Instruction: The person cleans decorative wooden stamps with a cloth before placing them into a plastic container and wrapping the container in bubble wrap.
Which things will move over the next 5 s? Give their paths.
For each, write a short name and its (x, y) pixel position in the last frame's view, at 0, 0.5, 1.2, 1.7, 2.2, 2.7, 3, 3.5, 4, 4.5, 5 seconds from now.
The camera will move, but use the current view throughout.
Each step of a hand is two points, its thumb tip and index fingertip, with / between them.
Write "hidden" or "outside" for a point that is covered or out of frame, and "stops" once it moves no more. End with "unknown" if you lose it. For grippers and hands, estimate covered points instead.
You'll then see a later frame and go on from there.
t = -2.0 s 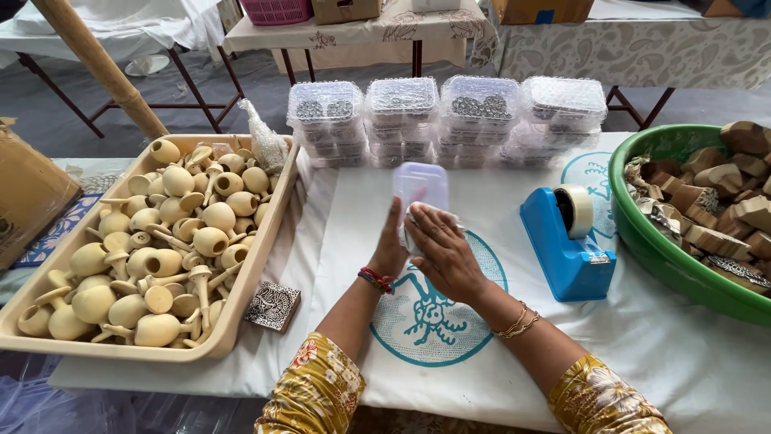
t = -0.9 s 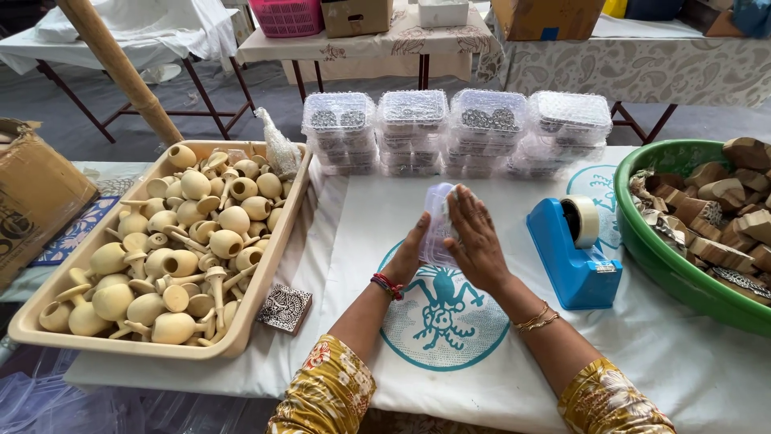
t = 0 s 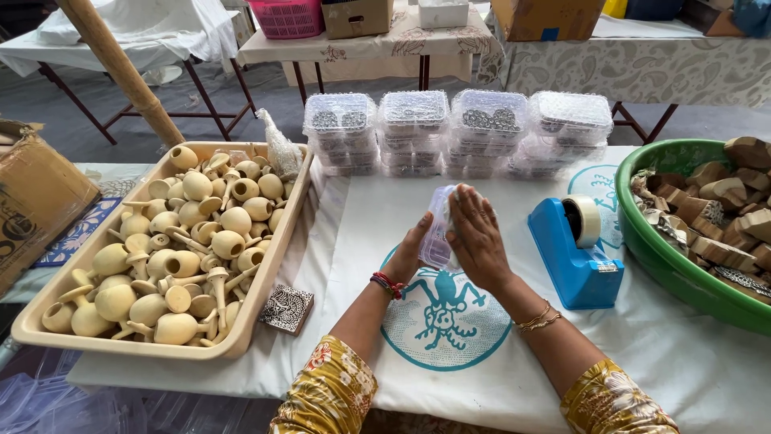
clear plastic container: (440, 225) (415, 202) (443, 221) (429, 206) (448, 231) (415, 200) (446, 217) (446, 217) (428, 210) (443, 233) (420, 203)
white cleaning cloth: (452, 207) (434, 224) (473, 215) (435, 230) (467, 195) (429, 231) (450, 217) (463, 214) (443, 227) (475, 209) (439, 228)
left hand: (426, 218)/(450, 224) (383, 198)/(422, 196) (423, 216)/(446, 217) (399, 209)/(434, 207) (435, 224)/(457, 236) (387, 201)/(421, 195) (429, 219)/(448, 240) (427, 218)/(452, 232) (400, 207)/(432, 205) (434, 225)/(455, 232) (387, 201)/(429, 199)
right hand: (453, 231)/(454, 194) (423, 261)/(411, 234) (445, 239)/(439, 207) (423, 263)/(411, 235) (466, 224)/(465, 191) (429, 258)/(421, 226) (451, 241)/(450, 206) (449, 241)/(448, 206) (445, 242)/(436, 213) (452, 235)/(454, 199) (415, 270)/(407, 239)

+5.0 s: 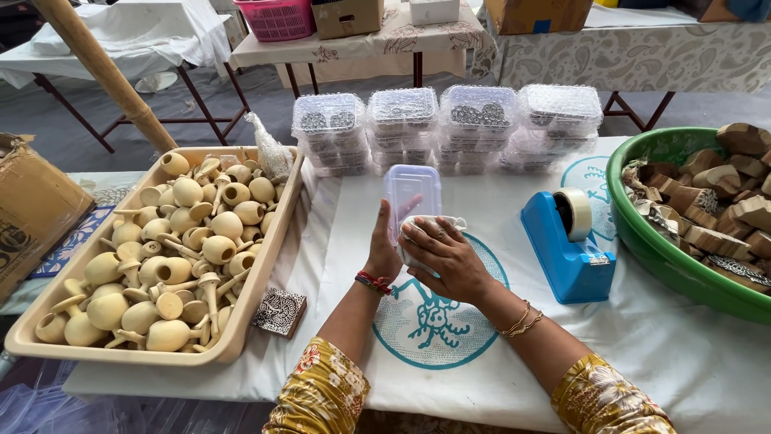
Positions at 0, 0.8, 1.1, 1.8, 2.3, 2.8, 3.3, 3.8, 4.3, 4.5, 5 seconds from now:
clear plastic container: (412, 203) (435, 211) (406, 203) (444, 230) (422, 212) (426, 205) (444, 234) (406, 202) (439, 228) (437, 228) (401, 201)
white cleaning cloth: (431, 227) (440, 221) (424, 222) (458, 191) (436, 214) (424, 226) (458, 195) (429, 222) (462, 194) (455, 204) (426, 217)
left hand: (378, 202)/(421, 198) (405, 217)/(433, 214) (376, 206)/(411, 195) (434, 225)/(455, 241) (399, 210)/(428, 204) (399, 211)/(432, 207) (434, 226)/(457, 240) (372, 203)/(413, 194) (421, 222)/(447, 225) (423, 221)/(448, 234) (370, 203)/(405, 192)
right hand: (409, 270)/(399, 240) (420, 250)/(415, 214) (412, 262)/(403, 229) (452, 226)/(459, 184) (436, 240)/(442, 201) (417, 267)/(413, 225) (455, 226)/(458, 189) (424, 259)/(408, 236) (456, 223)/(458, 190) (447, 230)/(447, 196) (427, 251)/(414, 225)

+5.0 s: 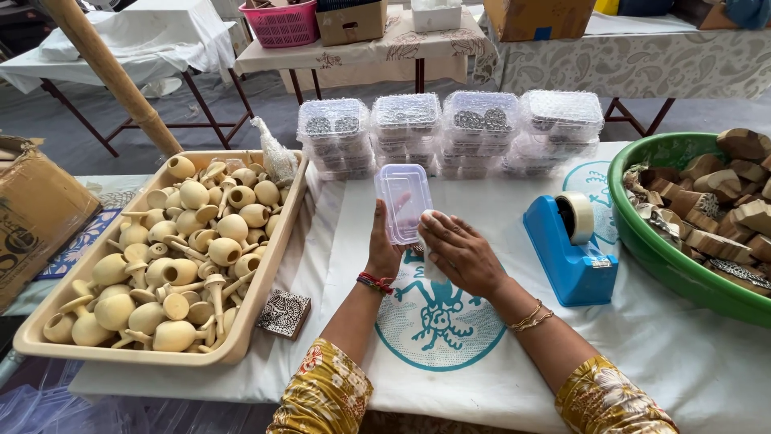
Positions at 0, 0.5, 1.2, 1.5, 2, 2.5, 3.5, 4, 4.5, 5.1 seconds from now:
clear plastic container: (405, 203) (442, 229) (445, 210) (444, 213) (442, 218) (441, 222) (442, 223) (443, 224) (441, 224) (446, 219)
white cleaning cloth: (430, 218) (464, 193) (482, 202) (490, 206) (426, 231) (450, 221) (462, 217) (472, 215) (456, 220) (433, 230)
left hand: (374, 204)/(409, 194) (427, 225)/(451, 234) (441, 231)/(398, 191) (441, 233)/(427, 218) (445, 241)/(432, 208) (449, 241)/(435, 212) stops
right hand: (430, 253)/(418, 226) (453, 228)/(460, 190) (462, 235)/(458, 200) (467, 214)/(478, 195) (431, 248)/(423, 230) (447, 235)/(446, 221) (461, 230)/(460, 219) (467, 223)/(467, 213) (452, 231)/(450, 220) (431, 254)/(426, 239)

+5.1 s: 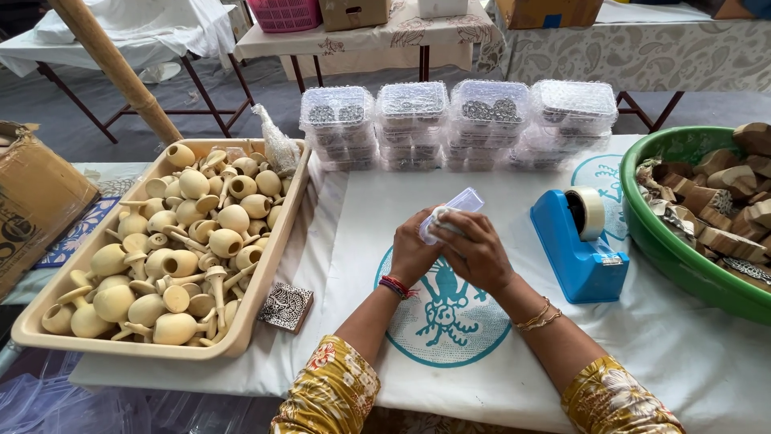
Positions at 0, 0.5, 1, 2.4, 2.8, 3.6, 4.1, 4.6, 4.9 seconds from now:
white cleaning cloth: (438, 222) (439, 221) (464, 209) (480, 200) (436, 228) (471, 212) (479, 213) (486, 212) (454, 228)
right hand: (437, 246)/(431, 231) (437, 245)/(433, 228) (461, 220)/(460, 209) (473, 210)/(470, 200) (439, 249)/(431, 236) (471, 220)/(464, 207) (469, 211)/(469, 208) (474, 208)/(473, 205) (445, 237)/(444, 229)

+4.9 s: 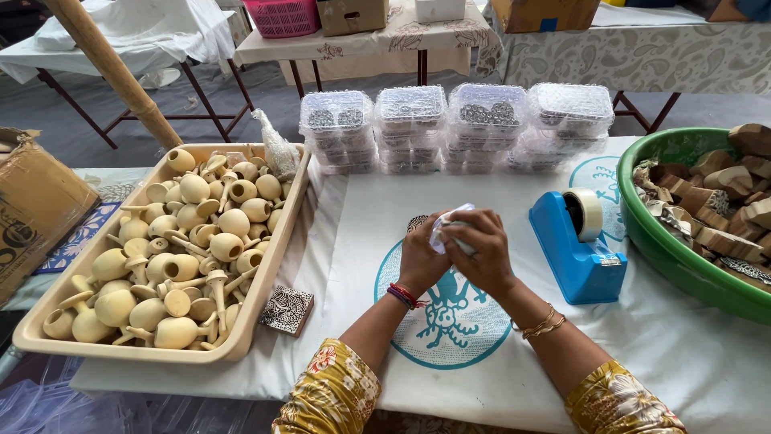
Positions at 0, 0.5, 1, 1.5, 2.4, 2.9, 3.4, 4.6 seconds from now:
white cleaning cloth: (453, 230) (454, 230) (466, 229) (484, 216) (476, 207) (472, 208) (473, 209) hidden
left hand: (462, 241)/(454, 212) (465, 241)/(455, 214) (470, 243)/(456, 215) (471, 245)/(456, 214) (449, 224)/(444, 208) (444, 233)/(434, 196) (444, 231)/(430, 207) (450, 231)/(433, 207)
right hand: (444, 239)/(444, 231) (448, 236)/(447, 226) (457, 230)/(459, 223) (474, 213)/(475, 213) (467, 217)/(470, 197) (470, 218)/(466, 206) stops

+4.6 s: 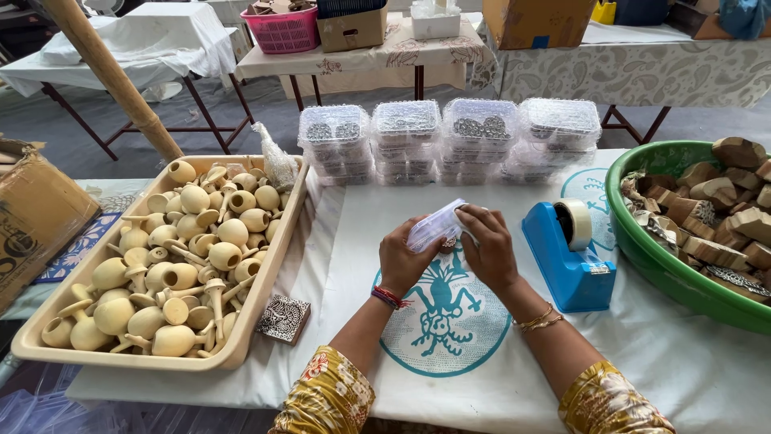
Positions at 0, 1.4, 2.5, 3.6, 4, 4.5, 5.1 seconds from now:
white cleaning cloth: hidden (446, 235) hidden (446, 233) (466, 221) (471, 224) (494, 223)
right hand: (463, 230)/(458, 211) (436, 250)/(432, 231) (462, 232)/(458, 214) (442, 251)/(437, 234) (457, 236)/(452, 219) (468, 232)/(465, 214) (487, 218)/(482, 203)

